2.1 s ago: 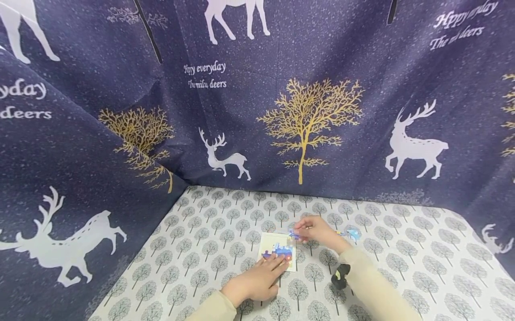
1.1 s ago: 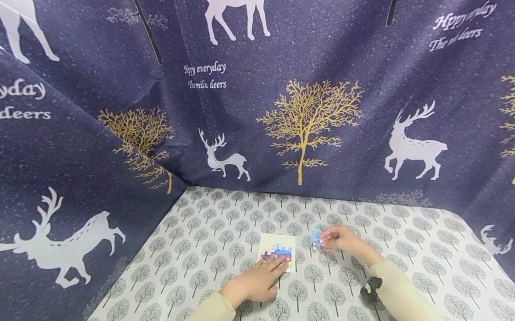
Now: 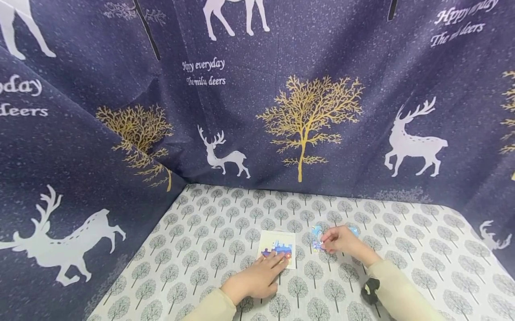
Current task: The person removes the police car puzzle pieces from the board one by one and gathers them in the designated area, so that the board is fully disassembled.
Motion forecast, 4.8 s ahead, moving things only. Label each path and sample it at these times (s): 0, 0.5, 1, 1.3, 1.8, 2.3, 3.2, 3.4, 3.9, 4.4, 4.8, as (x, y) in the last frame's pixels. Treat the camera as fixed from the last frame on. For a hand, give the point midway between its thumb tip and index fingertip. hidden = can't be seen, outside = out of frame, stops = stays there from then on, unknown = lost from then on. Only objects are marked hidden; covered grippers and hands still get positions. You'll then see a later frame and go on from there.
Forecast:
blue and white center puzzle piece: (276, 247) (276, 247) (276, 247) (276, 247) (276, 247) (277, 247) (276, 245) (276, 245) (277, 244) (283, 240) (294, 236)
right hand: (321, 247) (322, 245) (301, 238) (281, 239) (276, 247) (277, 248) (277, 246) (277, 245) (279, 239) (283, 233) (292, 230)

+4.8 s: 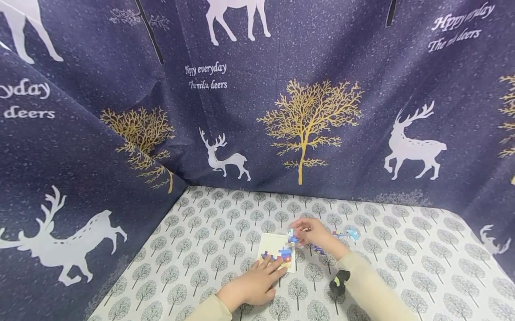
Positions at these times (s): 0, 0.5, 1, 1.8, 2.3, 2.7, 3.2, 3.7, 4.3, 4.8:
blue and white center puzzle piece: (294, 238) (311, 235) (327, 237) (336, 248) stops
right hand: (293, 232) (311, 227) (327, 234) (337, 246) (339, 249) (341, 250) (341, 250) (336, 246) (311, 238) (292, 240)

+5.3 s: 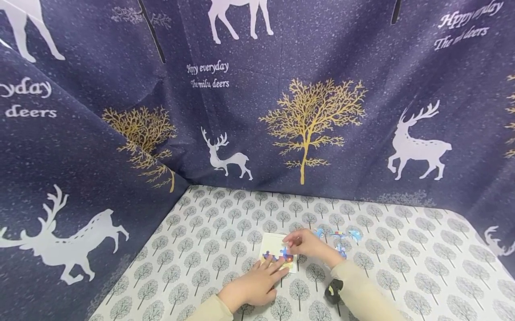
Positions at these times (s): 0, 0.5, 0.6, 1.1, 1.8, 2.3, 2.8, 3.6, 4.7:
bright blue puzzle piece: (286, 251) (286, 251) (286, 251) (286, 251) (286, 251) (286, 251) (285, 251) (297, 241) (342, 243)
right hand: (285, 249) (286, 253) (286, 254) (286, 253) (287, 250) (286, 249) (285, 249) (296, 237) (342, 242)

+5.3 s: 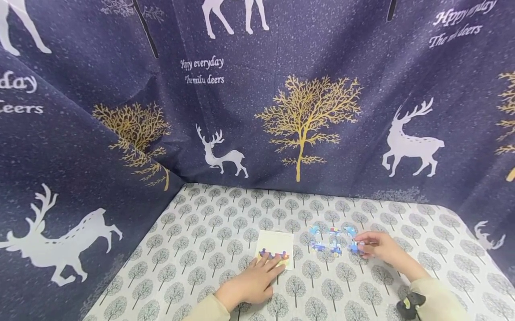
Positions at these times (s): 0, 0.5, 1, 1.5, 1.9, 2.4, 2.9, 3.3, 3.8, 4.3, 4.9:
right hand: (356, 246) (356, 249) (355, 250) (355, 249) (356, 250) (356, 248) (338, 237) (311, 232) (284, 238) (268, 246) (264, 252)

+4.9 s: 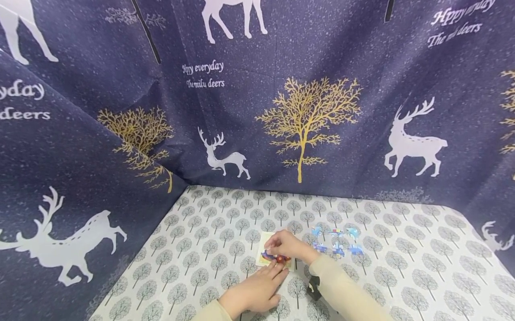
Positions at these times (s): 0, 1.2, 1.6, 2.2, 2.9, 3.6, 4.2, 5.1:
purple and yellow corner puzzle piece: (265, 258) (265, 256) (267, 251) (284, 243) (306, 244) (320, 260) (321, 266) (322, 266)
right hand: (265, 252) (265, 252) (267, 246) (283, 237) (306, 239) (320, 258) stops

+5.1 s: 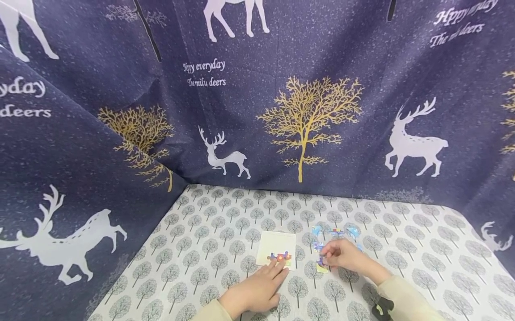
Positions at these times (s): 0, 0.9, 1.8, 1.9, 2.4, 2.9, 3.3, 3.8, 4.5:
purple, red and yellow puzzle piece: (274, 259) (274, 259) (273, 258) (273, 258) (273, 257) (273, 258) (274, 256) (279, 251) (300, 243)
right hand: (322, 261) (289, 246) (273, 255) (274, 256) (273, 256) (274, 256) (274, 253) (279, 247) (299, 240)

